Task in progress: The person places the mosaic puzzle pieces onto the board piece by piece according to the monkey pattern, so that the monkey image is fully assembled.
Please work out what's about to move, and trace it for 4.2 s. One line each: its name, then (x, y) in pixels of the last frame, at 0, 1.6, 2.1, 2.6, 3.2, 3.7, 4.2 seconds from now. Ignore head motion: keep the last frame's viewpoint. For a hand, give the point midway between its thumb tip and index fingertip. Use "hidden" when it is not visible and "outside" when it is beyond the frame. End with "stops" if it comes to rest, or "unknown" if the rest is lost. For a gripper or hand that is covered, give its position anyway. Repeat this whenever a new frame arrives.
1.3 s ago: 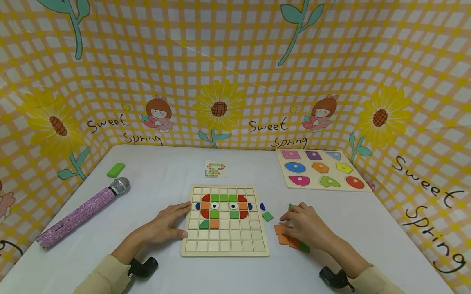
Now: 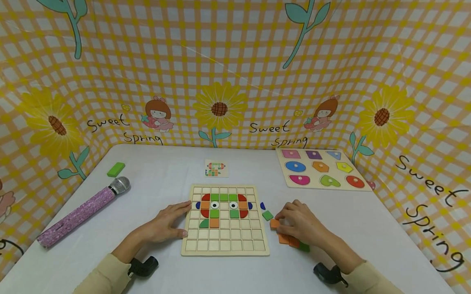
orange square tile: (275, 224) (224, 223) stops
right hand: (287, 224) (238, 223) (241, 221) (267, 218) (307, 234) (318, 247) (318, 247)

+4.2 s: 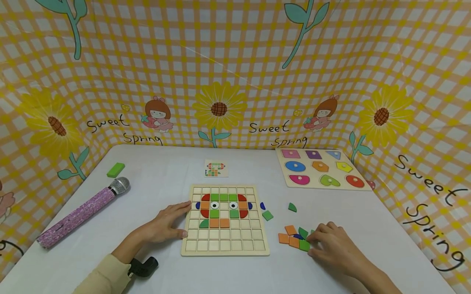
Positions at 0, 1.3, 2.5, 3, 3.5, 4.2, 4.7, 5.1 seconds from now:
light green square tile: (304, 245) (222, 233) (203, 233) stops
right hand: (318, 246) (237, 231) (219, 231) (231, 228) (266, 219) (279, 215) (282, 216) (277, 217)

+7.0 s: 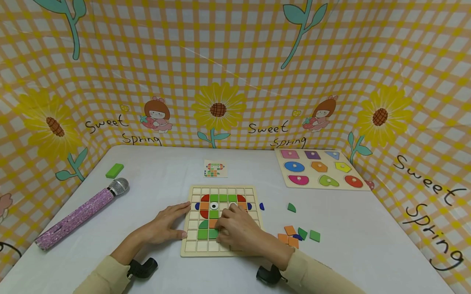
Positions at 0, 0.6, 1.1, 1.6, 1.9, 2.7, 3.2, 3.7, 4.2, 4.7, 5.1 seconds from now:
orange square tile: (283, 238) (283, 238) (283, 238) (283, 239) (283, 238) (259, 233) (232, 232) (223, 234) stops
right hand: (230, 232) (264, 225) (283, 235) (294, 239) (296, 239) (272, 232) (246, 231) (238, 232) (239, 232) (248, 225) (280, 210)

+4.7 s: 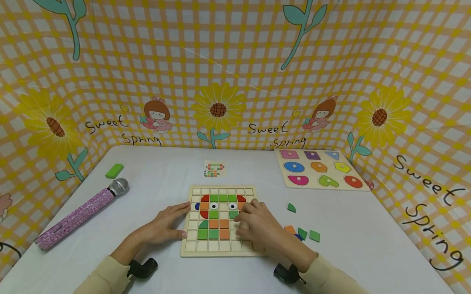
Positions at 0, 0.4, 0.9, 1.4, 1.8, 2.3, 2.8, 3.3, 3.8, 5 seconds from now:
green quarter-circle tile: (291, 207) (291, 207) (291, 207) (291, 207) (291, 207) (276, 210) (250, 225) (236, 233) stops
right hand: (248, 225) (279, 210) (299, 204) (300, 208) (300, 209) (285, 211) (260, 223) (246, 232) (244, 233) (284, 230)

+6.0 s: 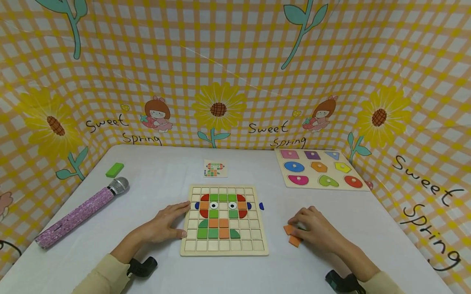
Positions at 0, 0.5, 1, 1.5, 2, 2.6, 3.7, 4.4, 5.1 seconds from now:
orange square tile: (289, 229) (286, 225) (287, 225) (269, 226) (224, 231) (202, 243) stops
right hand: (300, 226) (298, 221) (299, 224) (283, 225) (240, 228) (218, 241) (235, 237) (306, 232) (326, 236)

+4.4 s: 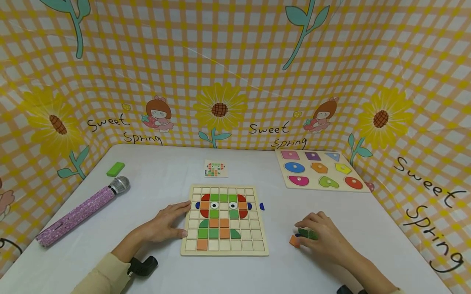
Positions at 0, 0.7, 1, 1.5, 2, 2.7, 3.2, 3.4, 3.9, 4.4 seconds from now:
green square tile: (313, 235) (313, 235) (315, 237) (308, 232) (265, 229) (221, 239) (213, 244) stops
right hand: (306, 233) (327, 237) (327, 237) (321, 232) (280, 230) (236, 239) (230, 242) (229, 243) (236, 240) (275, 239)

